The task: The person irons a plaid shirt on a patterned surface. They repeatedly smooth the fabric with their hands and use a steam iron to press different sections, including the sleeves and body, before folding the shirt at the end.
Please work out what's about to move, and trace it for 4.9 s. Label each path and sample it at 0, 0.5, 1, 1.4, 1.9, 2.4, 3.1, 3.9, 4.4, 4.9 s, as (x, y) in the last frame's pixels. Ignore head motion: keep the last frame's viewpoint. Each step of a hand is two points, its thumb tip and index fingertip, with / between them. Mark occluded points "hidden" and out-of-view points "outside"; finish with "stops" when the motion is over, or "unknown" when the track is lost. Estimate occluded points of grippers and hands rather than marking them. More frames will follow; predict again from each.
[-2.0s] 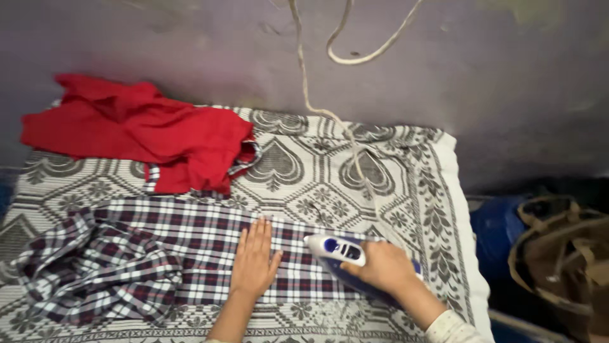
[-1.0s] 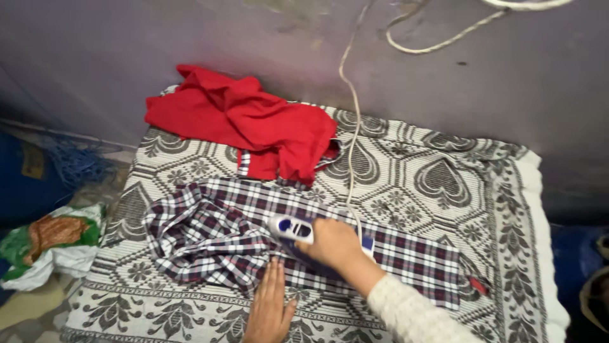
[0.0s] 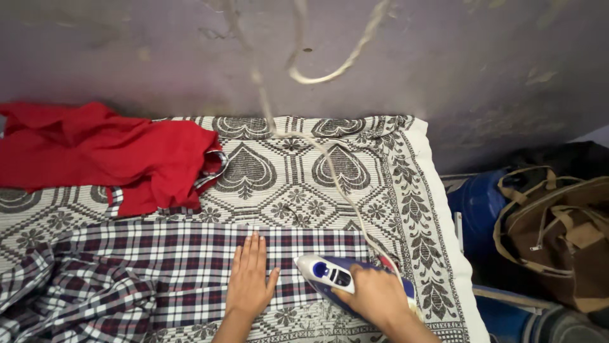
blue and white steam iron: (354, 284) (340, 190) (334, 192) stops
plaid garment: (176, 274) (176, 274) (176, 274) (157, 278) (196, 271) (177, 284) (208, 251) (180, 256) (152, 260) (169, 273)
left hand: (277, 267)/(260, 237) (278, 271)/(260, 240) outside (62, 299)/(58, 285) (71, 288)/(27, 263) (11, 324)/outside (72, 132)/(38, 90) (212, 77)/(199, 47) (119, 211)/(99, 181) (60, 268)/(8, 257)
right hand: (336, 292)/(356, 280) (321, 192)/(339, 178) (187, 323)/(185, 283) (94, 331)/(118, 270) (270, 280)/(272, 279) (295, 255)/(279, 248) (279, 228)/(293, 219) unknown

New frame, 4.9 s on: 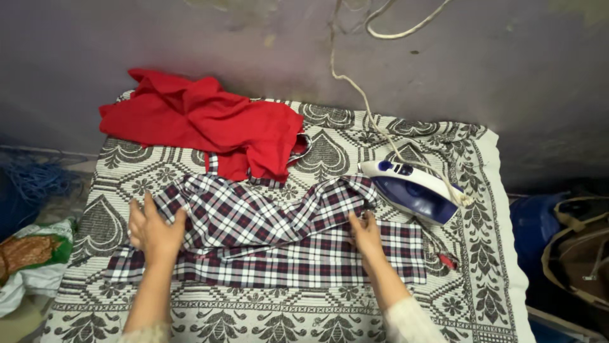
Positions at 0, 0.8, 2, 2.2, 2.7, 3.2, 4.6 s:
plaid garment: (268, 233) (278, 231) (285, 242) (284, 247) (272, 252) (272, 249) (261, 245)
left hand: (186, 213)/(152, 196) (146, 221)/(138, 217) (141, 259)/(139, 264) (147, 269)/(143, 268) (184, 239)/(172, 215) (304, 228)/(298, 221) (167, 202)/(149, 196)
right hand: (351, 216)/(362, 212) (402, 241)/(418, 235) (425, 269)/(423, 276) (416, 268)/(419, 276) (411, 250)/(418, 259) (414, 242)/(416, 244) (347, 233)/(352, 231)

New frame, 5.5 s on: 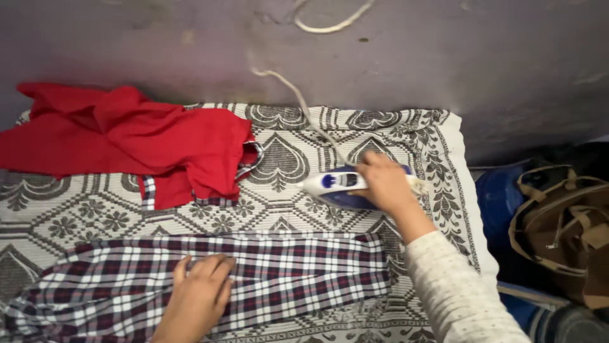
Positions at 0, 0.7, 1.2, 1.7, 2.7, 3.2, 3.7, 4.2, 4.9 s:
blue and white steam iron: (360, 187) (332, 184) stops
plaid garment: (205, 283) (219, 276) (227, 272) (226, 273) (215, 275) (200, 278) stops
left hand: (230, 281)/(234, 257) (282, 241)/(283, 225) (293, 235)/(293, 222) (293, 237)/(292, 227) (312, 281)/(313, 257) (248, 290)/(244, 257) (218, 325)/(208, 302) (211, 329)/(210, 320) (260, 269)/(262, 242)
right hand: (351, 194)/(356, 169) (376, 211)/(381, 211) (387, 233)/(388, 241) (378, 235)/(380, 238) (381, 279)/(394, 285) (295, 277)/(299, 249) (201, 259)/(196, 235) (151, 244)/(144, 231) (335, 260)/(342, 231)

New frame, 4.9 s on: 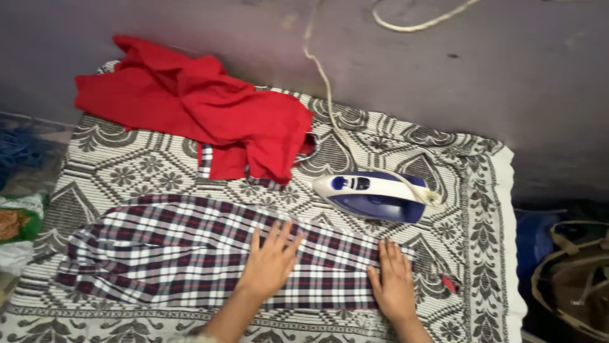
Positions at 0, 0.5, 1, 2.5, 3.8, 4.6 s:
blue and white steam iron: (373, 195) (372, 190) (345, 221) (226, 202) (356, 228) (202, 243)
plaid garment: (228, 255) (228, 255) (228, 255) (249, 248) (240, 248) (240, 248)
left hand: (293, 258)/(299, 233) (295, 214)/(298, 208) (154, 197)/(126, 181) (115, 200)/(104, 198) (284, 227)/(270, 200) (115, 247)/(69, 250)
right hand: (367, 264)/(379, 238) (369, 196)/(377, 173) (329, 226)/(341, 202) (188, 206)/(213, 187) (338, 229)/(355, 212) (162, 262)/(190, 240)

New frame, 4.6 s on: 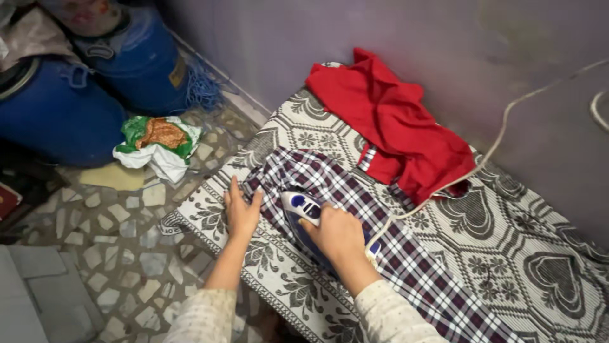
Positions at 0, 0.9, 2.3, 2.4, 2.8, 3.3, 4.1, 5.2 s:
blue and white steam iron: (324, 229) (318, 225) (327, 233) (318, 227) (345, 262) (320, 254) outside (399, 310)
plaid garment: (376, 243) (370, 244) (372, 254) (370, 252) (364, 248) (358, 248) (358, 250) (353, 241)
left hand: (261, 193)/(234, 176) (254, 186)/(244, 183) (249, 192)/(241, 188) (249, 193)/(241, 189) (247, 190)/(239, 187) (251, 194)/(240, 190) (247, 198)/(236, 191) (248, 195)/(235, 190)
right hand: (303, 225)/(327, 221) (298, 225)/(321, 215) (303, 234)/(327, 225) (296, 227)/(319, 218) (324, 262)/(345, 251) (300, 255)/(322, 244) outside (384, 300)/(408, 295)

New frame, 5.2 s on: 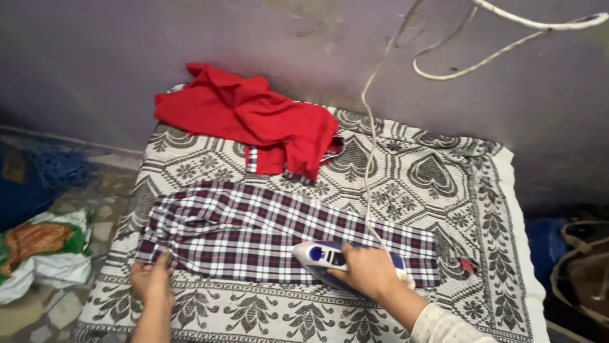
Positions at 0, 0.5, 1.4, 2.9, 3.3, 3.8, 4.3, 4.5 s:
blue and white steam iron: (349, 267) (410, 195) stops
plaid garment: (284, 236) (278, 249) (272, 250) (352, 255) (355, 248) (352, 247) (349, 245) (344, 248)
left hand: (168, 252)/(152, 255) (169, 253)/(161, 263) (162, 236)/(117, 247) (220, 246)/(210, 232) (223, 252)/(221, 241) (230, 245)/(234, 232) (223, 248)/(229, 242) (213, 255)/(220, 253)
right hand: (331, 269)/(348, 251) (392, 190)/(410, 172) (421, 295)/(416, 282) (327, 290)/(328, 265) (278, 247)/(280, 241) (294, 262)/(299, 245) (296, 277)/(293, 262) (288, 287)/(278, 270)

